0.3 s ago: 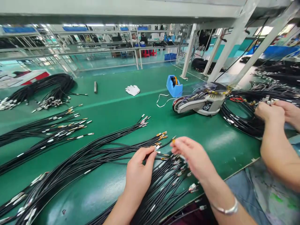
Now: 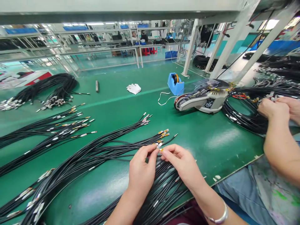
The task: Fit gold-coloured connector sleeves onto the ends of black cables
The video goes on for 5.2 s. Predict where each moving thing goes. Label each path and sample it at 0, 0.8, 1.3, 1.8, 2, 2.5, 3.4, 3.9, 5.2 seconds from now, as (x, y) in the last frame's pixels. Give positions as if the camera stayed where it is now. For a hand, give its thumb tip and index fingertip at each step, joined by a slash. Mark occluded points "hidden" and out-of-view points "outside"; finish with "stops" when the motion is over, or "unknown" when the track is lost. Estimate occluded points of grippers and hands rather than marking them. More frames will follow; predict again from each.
small gold tape sleeve: (161, 151) (156, 148) (155, 147) (156, 149) (155, 149) (155, 148) (154, 146) (154, 146) (152, 146)
left hand: (157, 150)/(159, 147) (155, 151)/(156, 148) (156, 151)/(156, 149) (156, 151)/(156, 148) (155, 150)/(156, 149) (155, 150)/(156, 149) (153, 151)/(153, 152) (153, 149)/(153, 151) (150, 148)/(152, 154)
right hand: (162, 151)/(163, 154) (157, 150)/(157, 153) (155, 149)/(158, 152) (157, 150)/(157, 153) (156, 150)/(157, 153) (156, 150)/(157, 152) (156, 147)/(154, 150) (154, 150)/(155, 149) (154, 146)/(153, 149)

